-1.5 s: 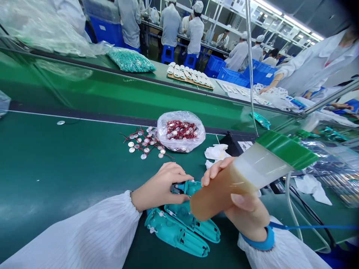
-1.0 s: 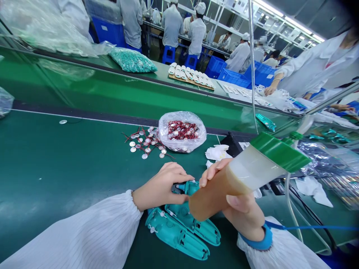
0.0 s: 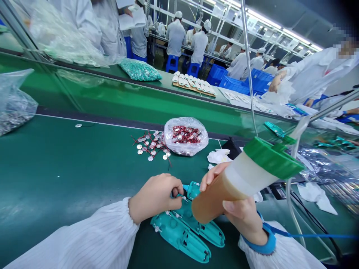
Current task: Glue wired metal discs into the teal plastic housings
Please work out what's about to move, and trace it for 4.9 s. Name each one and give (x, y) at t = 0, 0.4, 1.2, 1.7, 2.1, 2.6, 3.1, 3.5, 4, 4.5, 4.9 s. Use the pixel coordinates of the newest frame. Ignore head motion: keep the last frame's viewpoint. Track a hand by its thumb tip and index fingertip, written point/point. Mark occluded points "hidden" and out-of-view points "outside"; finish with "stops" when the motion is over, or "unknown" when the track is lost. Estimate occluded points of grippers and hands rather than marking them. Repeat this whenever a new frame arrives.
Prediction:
glue syringe with green cap: (240, 179) (237, 175) (241, 183) (246, 194) (241, 187) (237, 179) (243, 178) (243, 177) (251, 172) (270, 173) (276, 175)
left hand: (175, 200)/(180, 200) (175, 199)/(181, 200) (176, 199)/(181, 201) (176, 200)/(182, 201) (176, 200)/(183, 200) (176, 199)/(181, 201) (176, 199)/(181, 200) (176, 198)/(181, 200) (185, 195)/(185, 195) (162, 218)/(159, 209) (166, 210)/(161, 216)
right hand: (225, 200)/(220, 177) (220, 198)/(217, 175) (221, 201)/(218, 178) (223, 209)/(221, 184) (222, 203)/(218, 179) (223, 198)/(218, 176) (225, 195)/(222, 174) (226, 195)/(224, 174) (245, 183)/(236, 166) (270, 178)/(257, 161) (280, 179)/(265, 162)

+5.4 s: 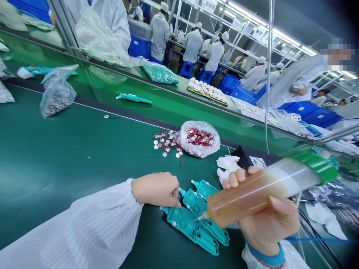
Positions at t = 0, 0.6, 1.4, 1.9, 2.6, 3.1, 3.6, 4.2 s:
glue syringe with green cap: (268, 188) (247, 189) (241, 189) (255, 194) (262, 216) (260, 214) (253, 192) (248, 186)
teal plastic housing: (191, 229) (192, 229) (191, 229) (193, 228) (195, 223) (195, 224) (196, 226) (197, 227)
left hand: (179, 204)/(170, 209) (174, 205)/(174, 211) (172, 205)/(173, 210) (173, 203)/(175, 209) (177, 199)/(178, 203) stops
right hand: (275, 196)/(256, 174) (247, 201)/(235, 180) (239, 201)/(228, 181) (237, 213)/(231, 188) (242, 221)/(240, 203) (242, 227)/(236, 200) (238, 210)/(228, 185) (236, 205)/(228, 184)

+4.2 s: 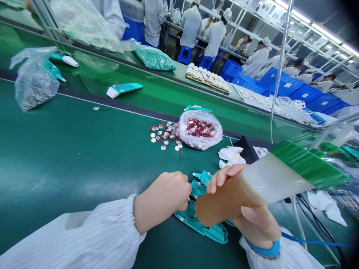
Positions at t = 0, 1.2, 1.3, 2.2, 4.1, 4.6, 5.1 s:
glue syringe with green cap: (260, 184) (281, 184) (296, 175) (301, 162) hidden hidden (313, 148)
teal plastic housing: (200, 222) (200, 219) (202, 216) (195, 215) stops
left hand: (178, 194)/(180, 201) (178, 194)/(180, 200) (181, 193)/(183, 198) (186, 183)/(183, 190) (146, 182)/(145, 187) outside (82, 161)/(66, 145)
right hand: (246, 206)/(235, 180) (268, 201)/(253, 173) (302, 180)/(282, 161) (315, 159)/(311, 154) unknown

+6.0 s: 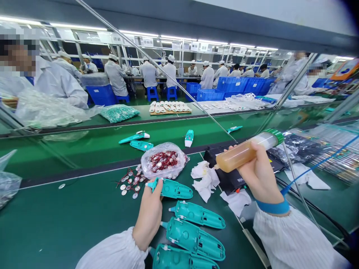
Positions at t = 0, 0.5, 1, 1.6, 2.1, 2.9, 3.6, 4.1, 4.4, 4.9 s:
glue syringe with green cap: (248, 151) (223, 158) (205, 167) (202, 169) (200, 168) (188, 171) (192, 167) (192, 168) (188, 172) (189, 174)
teal plastic housing: (171, 189) (172, 197) (182, 204) stops
left hand: (167, 176)/(162, 177) (162, 189)/(160, 189) (166, 195)/(169, 196) (167, 195)/(169, 197) (167, 196)/(169, 199) (170, 198)/(172, 200) stops
right hand: (251, 142)/(248, 141) (221, 150)/(219, 151) (195, 166)/(200, 162) (191, 169)/(196, 164) (187, 174)/(189, 168) (171, 186)/(175, 179) (177, 179)/(183, 169) (176, 179)/(182, 170) (174, 188)/(174, 180) (173, 188)/(174, 181)

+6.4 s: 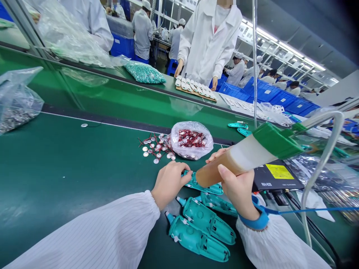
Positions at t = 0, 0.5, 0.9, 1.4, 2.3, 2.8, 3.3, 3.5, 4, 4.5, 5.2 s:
glue syringe with green cap: (244, 157) (242, 154) (241, 153) (244, 153) (245, 153) (248, 155) (245, 154) (245, 156) (270, 156) (302, 157) hidden
left hand: (189, 173)/(190, 173) (189, 172)/(190, 173) (188, 171)/(189, 173) (188, 171)/(188, 173) (189, 171)/(189, 174) (190, 171)/(189, 174) (189, 171)/(189, 174) (189, 171)/(189, 174) (189, 171)/(190, 174) (189, 165)/(189, 171) (186, 158)/(187, 157)
right hand: (216, 164)/(222, 153) (219, 161)/(220, 159) (218, 161)/(217, 160) (220, 161)/(221, 158) (219, 161)/(222, 154) (217, 164)/(223, 155) (215, 163)/(222, 165) (216, 165)/(222, 164) (235, 161)/(240, 154) (313, 145)/(303, 147) unknown

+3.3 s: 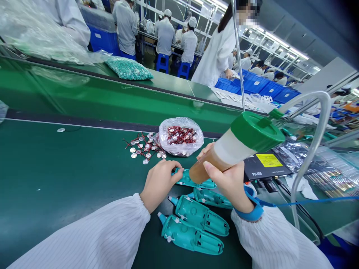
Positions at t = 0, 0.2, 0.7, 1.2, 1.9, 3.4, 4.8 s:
glue syringe with green cap: (231, 149) (231, 150) (255, 148) (287, 145) hidden (249, 138) (249, 138)
wired metal disc: hidden hidden hidden hidden hidden (186, 155) (188, 177)
left hand: (180, 170)/(181, 173) (180, 170)/(181, 172) (180, 169)/(181, 172) (179, 164)/(180, 169) (175, 157)/(176, 155) (185, 156)/(181, 145) (177, 171)/(181, 172)
right hand: (202, 160)/(209, 162) (203, 162)/(209, 161) (221, 156)/(226, 149) (297, 133)/(287, 136) unknown

